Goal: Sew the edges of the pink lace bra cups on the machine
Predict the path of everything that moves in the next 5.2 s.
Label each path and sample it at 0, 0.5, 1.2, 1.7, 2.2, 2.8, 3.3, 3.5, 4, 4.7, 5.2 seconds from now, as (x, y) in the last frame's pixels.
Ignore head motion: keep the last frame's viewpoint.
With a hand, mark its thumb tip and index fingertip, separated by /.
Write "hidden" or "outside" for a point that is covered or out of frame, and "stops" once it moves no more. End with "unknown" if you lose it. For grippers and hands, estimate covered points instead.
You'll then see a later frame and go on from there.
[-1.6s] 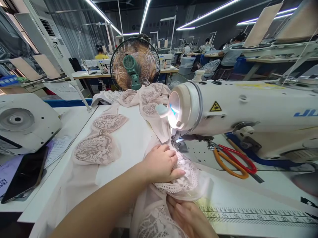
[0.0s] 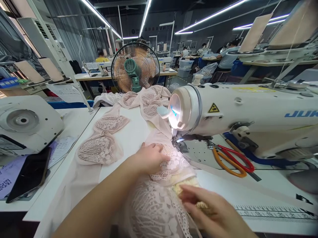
pink lace bra: (164, 184) (162, 191) (161, 183) (161, 181) (160, 173) (158, 165) (158, 159) (157, 167) (162, 159) (165, 166) (166, 165)
left hand: (160, 169)/(169, 162) (181, 192)/(178, 164) (167, 172)/(176, 170) (169, 166)/(175, 162) (168, 159)/(175, 159) (167, 152)/(172, 153) (163, 143)/(166, 144) (171, 161)/(170, 158) (163, 138)/(161, 141) (162, 157)/(169, 149) (162, 157)/(169, 147)
right hand: (185, 202)/(175, 187) (204, 189)/(190, 181) (193, 182)/(183, 172) (189, 168)/(181, 162) (190, 165)/(181, 158) (190, 164)/(183, 159) (192, 163)/(185, 161) (195, 163)/(189, 161) (180, 188)/(173, 185) (185, 170)/(177, 172) (183, 169)/(179, 171)

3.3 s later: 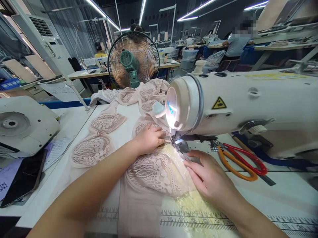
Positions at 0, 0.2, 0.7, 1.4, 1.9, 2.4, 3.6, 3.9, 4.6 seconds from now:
pink lace bra: (155, 160) (154, 170) (159, 161) (163, 168) (165, 167) (165, 168) (165, 153) (161, 146) (157, 137)
left hand: (161, 143)/(165, 143) (169, 163)/(168, 159) (161, 138)/(159, 141) (160, 159)/(168, 149) (160, 158)/(168, 147) (162, 159)/(169, 148) (172, 190)/(164, 151) (168, 175)/(160, 142) (161, 158)/(156, 133)
right hand: (192, 166)/(185, 163) (196, 166)/(189, 164) (178, 196)/(170, 191) (184, 174)/(176, 174) (183, 172)/(178, 173) (184, 172)/(177, 166) (187, 173)/(182, 174) (184, 169)/(177, 157) (181, 168)/(176, 155)

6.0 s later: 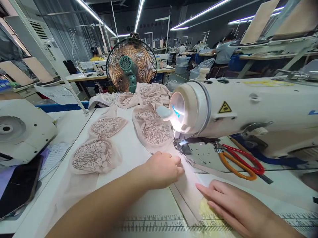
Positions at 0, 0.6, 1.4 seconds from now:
left hand: (177, 179)/(175, 175) (166, 157)/(171, 158) (180, 185)/(177, 172)
right hand: (206, 198)/(200, 197) (193, 181)/(184, 172) (192, 179)/(183, 167)

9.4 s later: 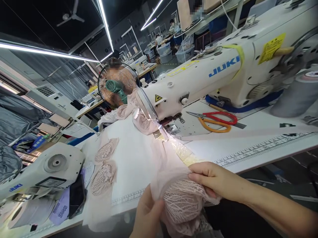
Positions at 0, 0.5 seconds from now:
left hand: (164, 197)/(163, 184) (177, 186)/(182, 186)
right hand: (185, 178)/(200, 184) (190, 186)/(204, 186)

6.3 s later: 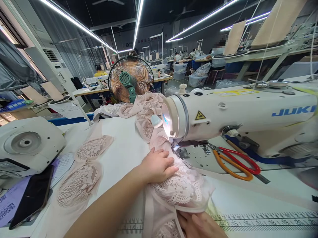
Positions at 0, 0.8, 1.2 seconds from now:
pink lace bra: (174, 195) (170, 190) (166, 187)
left hand: (177, 168)/(172, 166) (178, 173)/(174, 157) (174, 170)/(171, 153)

